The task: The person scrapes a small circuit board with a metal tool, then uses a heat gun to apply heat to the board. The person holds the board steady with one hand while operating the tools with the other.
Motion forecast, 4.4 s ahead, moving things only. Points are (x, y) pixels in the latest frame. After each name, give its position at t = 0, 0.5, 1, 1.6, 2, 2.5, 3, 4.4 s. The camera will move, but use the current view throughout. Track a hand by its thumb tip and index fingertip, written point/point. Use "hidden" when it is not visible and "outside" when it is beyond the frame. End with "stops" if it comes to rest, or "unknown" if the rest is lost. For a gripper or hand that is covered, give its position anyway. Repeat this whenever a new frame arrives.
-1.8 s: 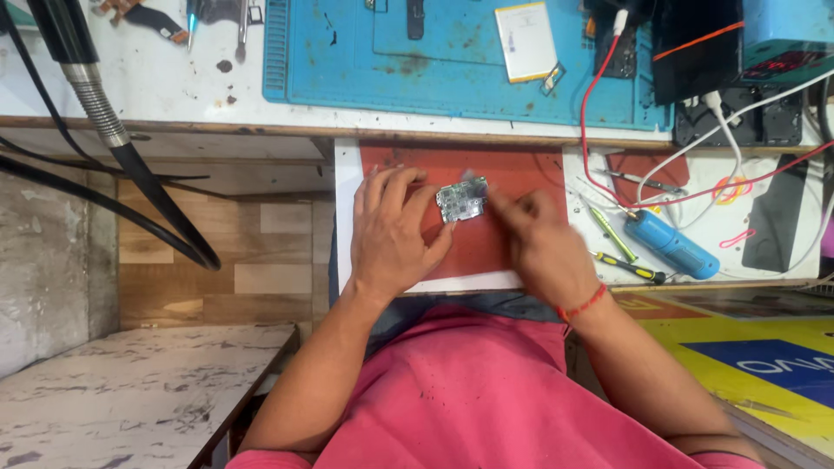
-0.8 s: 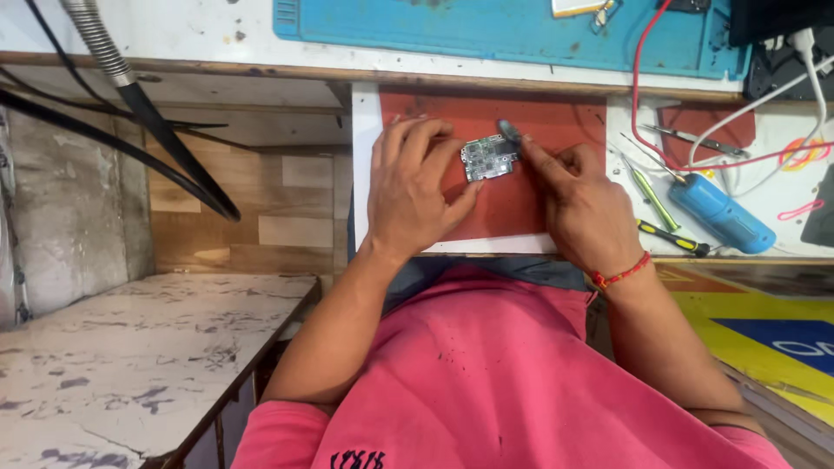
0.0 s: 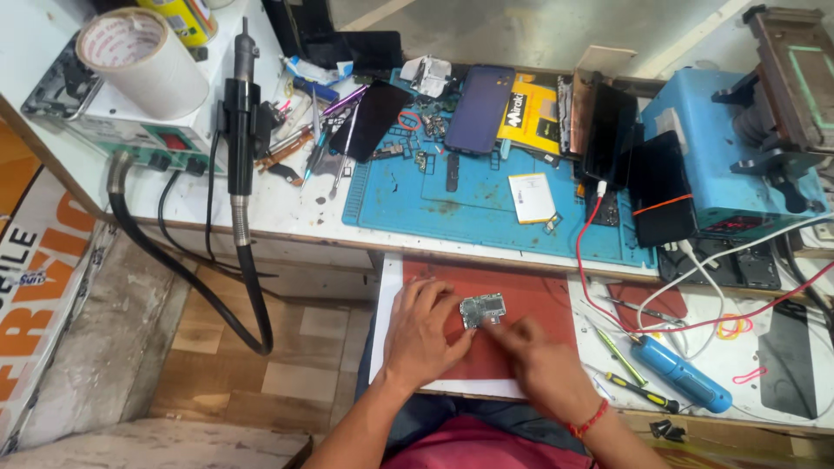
purple and teal toothbrush: (500, 336) (501, 331) (503, 328) (523, 310) (496, 336) (498, 335) (504, 331) (503, 340)

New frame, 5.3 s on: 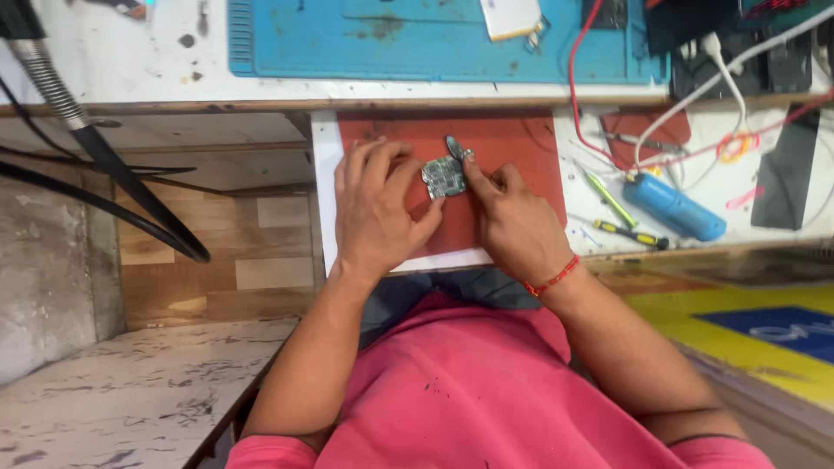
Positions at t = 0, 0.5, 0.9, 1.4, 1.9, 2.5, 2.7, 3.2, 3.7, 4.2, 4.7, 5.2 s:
purple and teal toothbrush: (482, 190) (486, 191) (492, 202) (478, 199) (482, 181) (474, 212) (483, 200) (479, 207) (500, 221) (478, 208) (475, 187) (538, 168)
small green circuit board: (447, 176) (449, 171) (451, 167) (442, 165) (436, 170) (444, 173) (439, 175) (437, 171) (438, 171) (439, 169) (438, 164) (419, 173)
left hand: (440, 210)/(423, 171) (439, 201)/(421, 163) (445, 197)/(422, 156) (434, 194)/(418, 152) (432, 198)/(414, 152) (441, 195)/(414, 163) (436, 203)/(414, 168) (433, 196)/(413, 162) (436, 199)/(413, 160) (438, 196)/(414, 158) (434, 195)/(411, 149) (291, 132)/(224, 99)
right hand: (496, 221)/(478, 177) (494, 216)/(474, 174) (501, 213)/(477, 173) (489, 206)/(459, 170) (491, 207)/(458, 171) (498, 210)/(463, 174) (496, 207)/(465, 168) (504, 213)/(470, 173) (507, 222)/(470, 179) (493, 211)/(465, 176) (483, 207)/(450, 173) (534, 172)/(536, 155)

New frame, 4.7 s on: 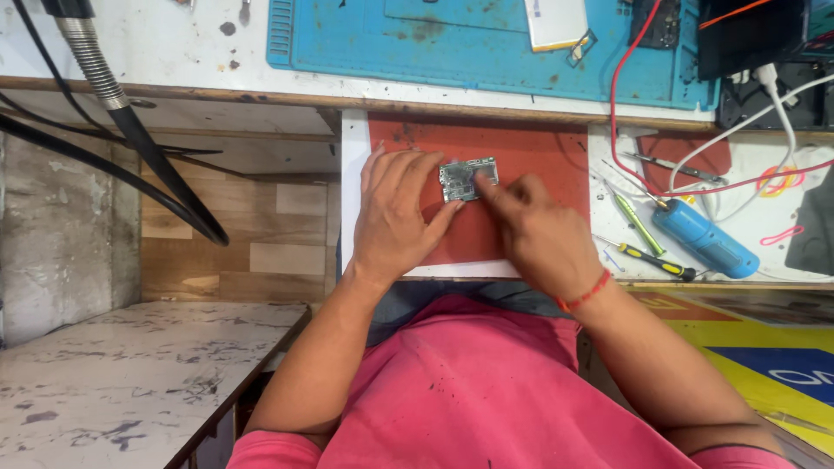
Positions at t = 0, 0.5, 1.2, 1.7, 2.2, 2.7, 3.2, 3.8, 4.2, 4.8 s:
black heat gun with hose: (68, 7) (68, 7) (345, 148) (443, 207) (316, 236) (336, 217) (344, 232) (333, 230) (359, 239) (357, 237)
purple and teal toothbrush: (499, 203) (564, 191) (554, 170) stops
small green circuit board: (468, 179) (449, 187) (449, 187) (449, 187) (439, 202) (440, 186) stops
left hand: (457, 207)/(439, 159) (322, 130)/(260, 91) (348, 169)/(285, 146) (411, 266)/(354, 202) (342, 211)/(362, 201) (367, 199)/(371, 180) (365, 210)/(372, 195) (368, 208)/(372, 193) (388, 220)/(385, 198) (383, 213)/(381, 194)
right hand: (505, 224)/(475, 186) (561, 194)/(565, 177) (507, 227)/(568, 177) (429, 236)/(452, 190) (482, 205)/(459, 171) (476, 194)/(456, 159) (480, 194)/(461, 160) (473, 192)/(456, 157) (472, 193)/(452, 161) (476, 197)/(456, 168)

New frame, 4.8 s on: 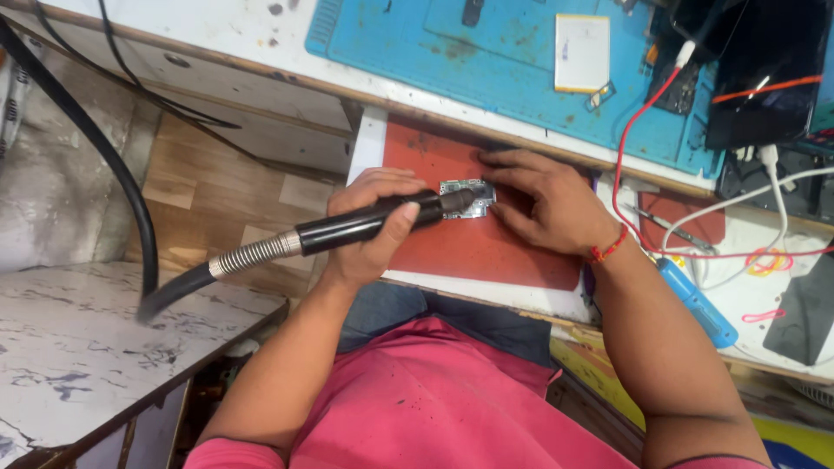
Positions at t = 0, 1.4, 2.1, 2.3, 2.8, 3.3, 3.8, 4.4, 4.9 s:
black heat gun with hose: (378, 220) (385, 226) (382, 229) (381, 227) (378, 222) (372, 215) (368, 206) (373, 218) (364, 210)

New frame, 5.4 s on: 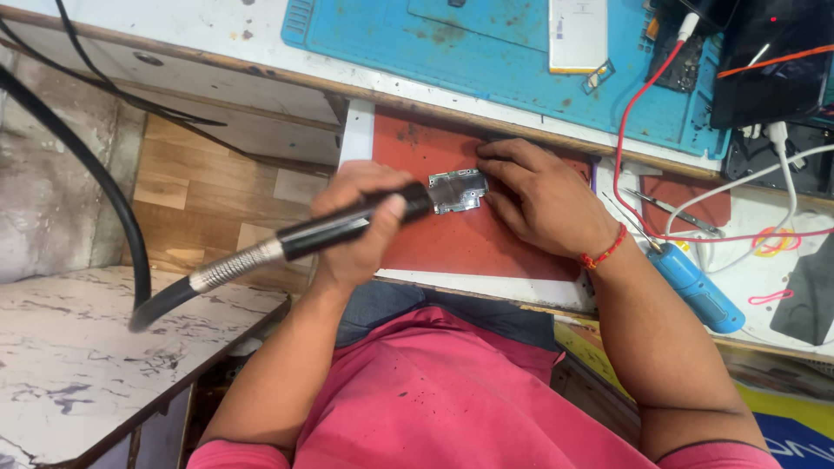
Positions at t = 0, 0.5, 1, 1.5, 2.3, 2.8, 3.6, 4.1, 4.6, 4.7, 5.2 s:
black heat gun with hose: (364, 219) (377, 233) (374, 227) (360, 216) (369, 218) (375, 224) (349, 204) (357, 213) (368, 244) (348, 234) (352, 232)
left hand: (399, 199)/(397, 179) (410, 211)/(410, 191) (410, 208)/(408, 188) (400, 200)/(399, 183) (401, 196)/(400, 177) (407, 200)/(407, 183) (389, 187)/(390, 170) (390, 196)/(393, 177) (396, 225)/(397, 205) (386, 216)/(387, 198) (388, 214)/(385, 194)

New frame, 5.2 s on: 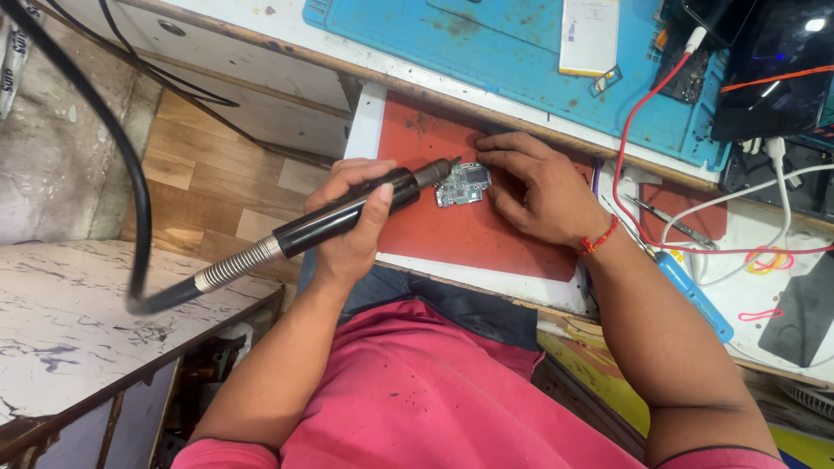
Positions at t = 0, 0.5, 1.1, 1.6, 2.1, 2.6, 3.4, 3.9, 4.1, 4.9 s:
black heat gun with hose: (356, 210) (361, 212) (369, 222) (367, 213) (362, 210) (367, 207) (369, 222) (368, 220) (371, 221) (358, 208)

